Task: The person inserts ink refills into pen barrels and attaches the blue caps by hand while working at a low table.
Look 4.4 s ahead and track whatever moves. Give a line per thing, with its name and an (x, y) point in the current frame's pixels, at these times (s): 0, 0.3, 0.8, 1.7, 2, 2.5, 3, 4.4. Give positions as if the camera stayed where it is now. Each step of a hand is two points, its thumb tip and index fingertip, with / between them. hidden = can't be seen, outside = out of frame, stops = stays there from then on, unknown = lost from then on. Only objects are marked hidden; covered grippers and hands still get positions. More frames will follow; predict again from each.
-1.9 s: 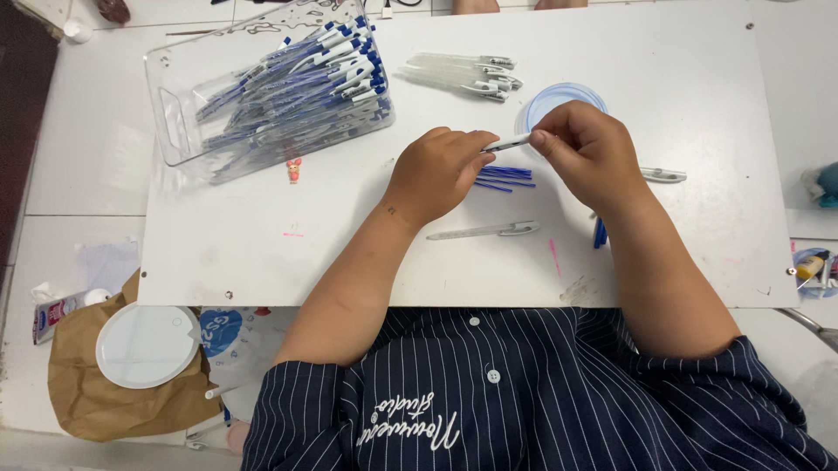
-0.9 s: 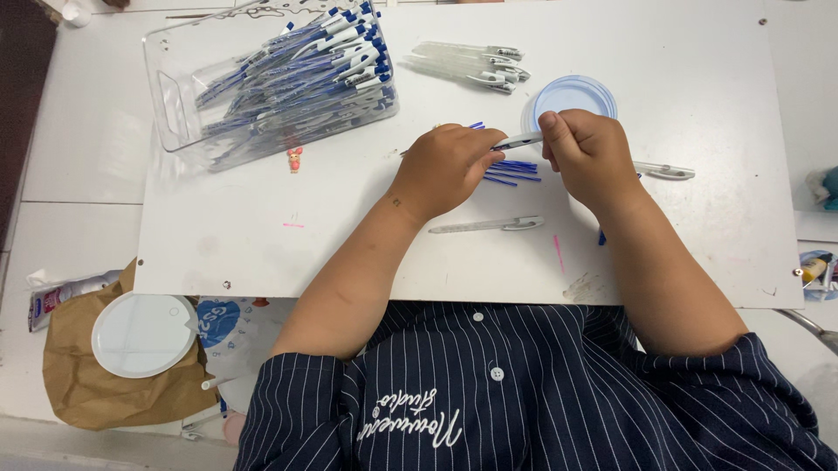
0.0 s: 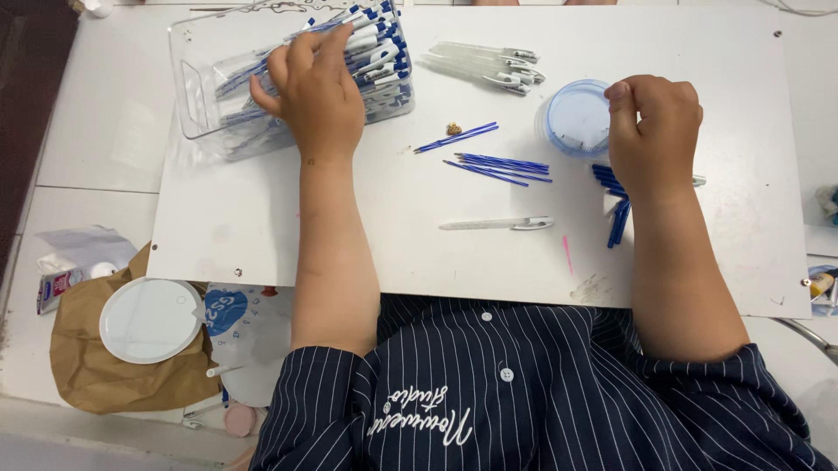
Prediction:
clear pen barrel with white clip: hidden hidden hidden (482, 127) (499, 131) (497, 131) (502, 142) (483, 116)
left hand: (328, 70)/(352, 32) (427, 65)/(428, 61) (487, 114)/(495, 75) (494, 128)/(495, 129) (502, 132)/(511, 130) (498, 128)/(510, 126) (498, 144)/(518, 139) (471, 117)/(485, 112)
right hand: (625, 90)/(605, 104) (630, 89)/(625, 106) (613, 101)/(617, 85) (576, 138)/(574, 137) (580, 116)/(577, 111) (574, 126)/(566, 126) (552, 132)/(549, 121) (623, 99)/(602, 100)

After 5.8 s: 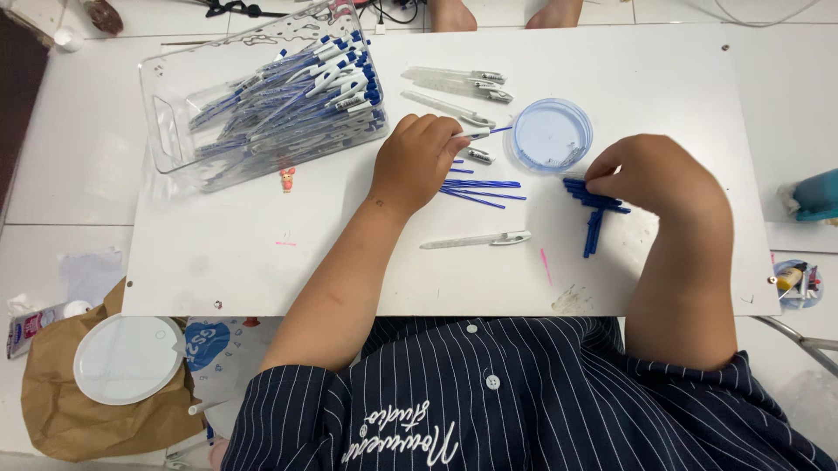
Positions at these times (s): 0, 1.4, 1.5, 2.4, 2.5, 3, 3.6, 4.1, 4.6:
clear pen barrel with white clip: (445, 143) (445, 141) (447, 137) (465, 155) (466, 155) (468, 158) (468, 160) (472, 166) (474, 150)
thin blue ink refill: (471, 136) (472, 134) (473, 130) (480, 153) (481, 154) (480, 157) hidden hidden hidden
blue pen cap: hidden (558, 189) (553, 185) (540, 147) (540, 147) (540, 150) (535, 154) (524, 164) (533, 136)
left hand: (464, 140)/(453, 141) (454, 141)/(457, 134) (455, 139)/(457, 131) (476, 153)/(486, 145) (478, 154)/(487, 146) (478, 157)/(486, 149) (476, 159)/(484, 152) (483, 166)/(491, 156) (469, 155)/(476, 153)
right hand: (602, 185)/(589, 184) (550, 196)/(540, 185) (547, 191)/(535, 179) (547, 147)/(538, 125) (547, 146)/(537, 125) (546, 149)/(534, 131) (539, 154)/(525, 135) (524, 152)/(509, 131) (552, 134)/(540, 151)

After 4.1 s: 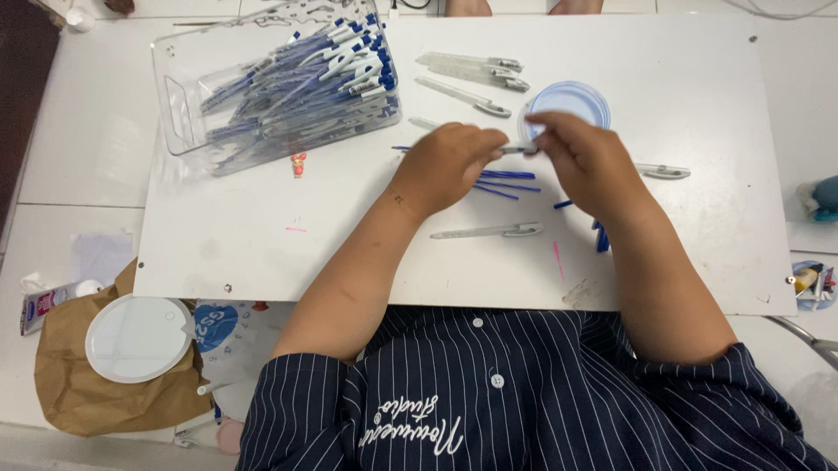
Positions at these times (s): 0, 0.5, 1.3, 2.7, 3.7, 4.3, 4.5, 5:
clear pen barrel with white clip: (487, 150) (490, 133) (498, 141) (507, 142) (317, 56) hidden hidden hidden
clear pen barrel with white clip: (457, 135) (457, 135) (457, 135) (457, 135) (457, 135) (456, 133) (460, 131) (460, 107)
blue pen cap: (542, 149) (553, 120) (549, 133) hidden hidden hidden hidden hidden
left hand: (499, 150)/(507, 140) (485, 138)/(492, 136) (498, 146)/(505, 142) (503, 149)/(502, 143) (342, 53)/(340, 38) (457, 140)/(466, 144) (469, 143)/(475, 140) (458, 116)/(474, 107)
right hand: (543, 136)/(528, 114) (573, 118)/(559, 136) (551, 112)/(541, 148) (558, 109)/(566, 171) (617, 71)/(595, 108) (568, 115)/(570, 114) (523, 155)/(523, 151) (564, 127)/(558, 131)

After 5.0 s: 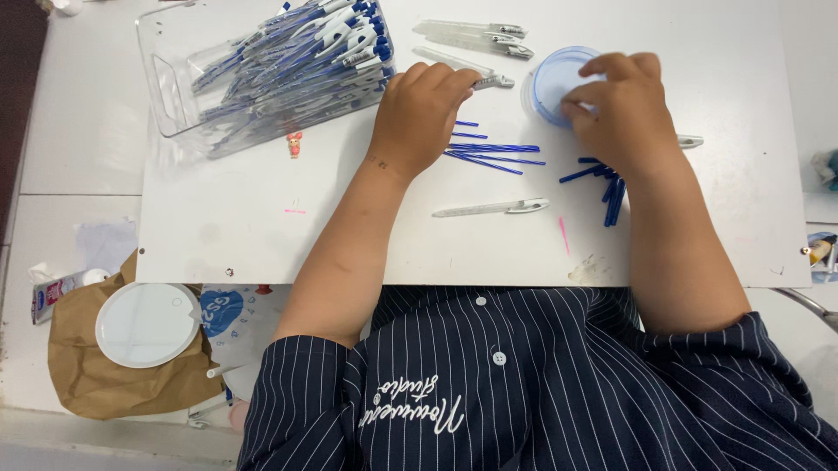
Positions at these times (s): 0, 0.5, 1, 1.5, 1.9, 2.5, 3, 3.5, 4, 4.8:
clear pen barrel with white clip: (461, 82) (463, 92) (482, 105) (489, 108) (468, 92) (456, 86) (462, 90) (457, 82) (466, 95) (479, 104)
thin blue ink refill: hidden hidden hidden hidden (499, 150) (552, 80) (550, 81) (505, 61) hidden hidden
left hand: (460, 93)/(475, 83) (459, 100)/(479, 96) (480, 105)/(498, 99) (487, 107)/(504, 103) (476, 97)/(475, 85) (462, 89)/(464, 78) (467, 98)/(469, 84) (463, 88)/(461, 76) (473, 101)/(471, 87) (487, 111)/(486, 93)
right hand: (571, 102)/(565, 106) (593, 117)/(573, 121) (564, 82)/(558, 77) (547, 87)/(544, 83) (519, 142)/(514, 142) (602, 81)/(589, 87) (601, 77)/(591, 80) (589, 90)/(603, 91) (586, 152)/(576, 157) (574, 87)/(593, 70)

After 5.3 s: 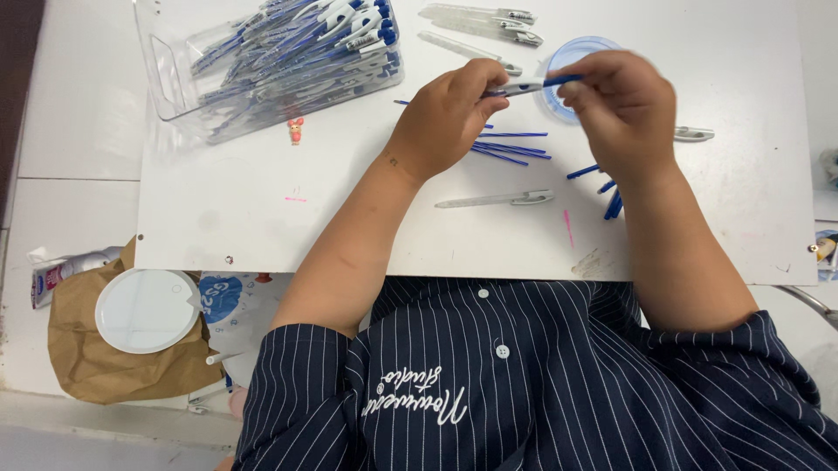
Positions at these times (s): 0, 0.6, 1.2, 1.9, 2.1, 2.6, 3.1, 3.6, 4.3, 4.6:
clear pen barrel with white clip: (495, 93) (503, 106) (319, 17) hidden hidden hidden hidden hidden hidden hidden
clear pen barrel with white clip: (471, 54) (471, 54) (471, 54) (471, 54) (471, 54) (471, 54) (460, 75) (480, 87) (484, 81) (486, 83)
blue pen cap: (563, 81) (550, 100) hidden hidden hidden hidden hidden hidden hidden hidden
left hand: (499, 102)/(498, 86) (509, 114)/(506, 102) (324, 22)/(334, 8) (368, 15)/outside (435, 52)/(436, 18) (471, 92)/(481, 57) (473, 86)/(476, 58) (474, 87)/(482, 90) (474, 85)/(486, 81) (474, 86)/(489, 82)
right hand: (567, 90)/(565, 74) (556, 80)/(552, 116) (633, 40)/(614, 46) (618, 41)/(616, 55) (616, 49)/(615, 54) (600, 63)/(605, 47) (608, 70)/(593, 54) (560, 88)/(561, 84) (583, 70)/(578, 71) (559, 80)/(550, 82)

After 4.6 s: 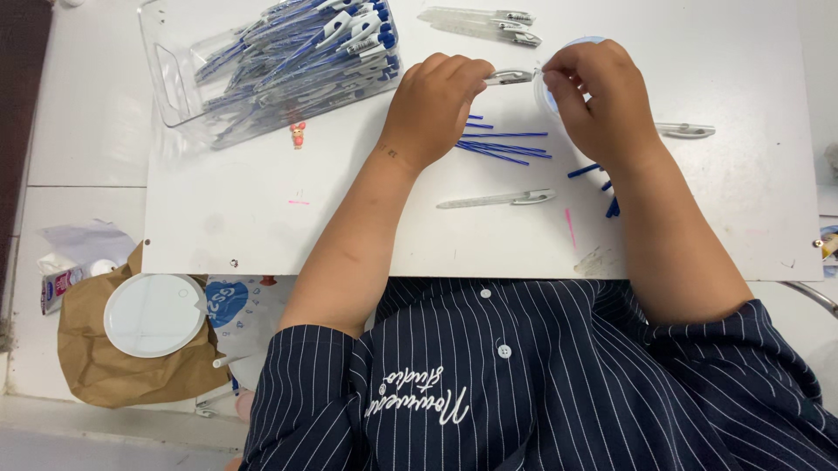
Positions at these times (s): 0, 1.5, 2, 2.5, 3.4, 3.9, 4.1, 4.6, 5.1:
clear pen barrel with white clip: (483, 81) (469, 63) (474, 71) (483, 67) (482, 72) (500, 91) (509, 97) (501, 83) (507, 90)
thin blue ink refill: (503, 135) (557, 68) (569, 59) (547, 39) hidden hidden hidden hidden hidden
blue pen cap: hidden hidden hidden hidden (573, 85) (570, 81) (567, 90) (564, 69) (562, 82)
left hand: (471, 85)/(486, 80) (449, 75)/(463, 67) (460, 76)/(468, 72) (463, 80)/(476, 76) (468, 83)/(474, 76) (485, 98)/(497, 92) (494, 104)/(504, 102) (485, 91)/(493, 86) (491, 98)/(498, 95)
right hand: (556, 77)/(547, 79) (598, 73)/(585, 69) (623, 61)/(602, 61) (581, 81)/(609, 12) (580, 96)/(577, 83) (573, 83)/(564, 83) (570, 83)/(555, 79) (582, 68)/(573, 81) (571, 82)/(560, 99)

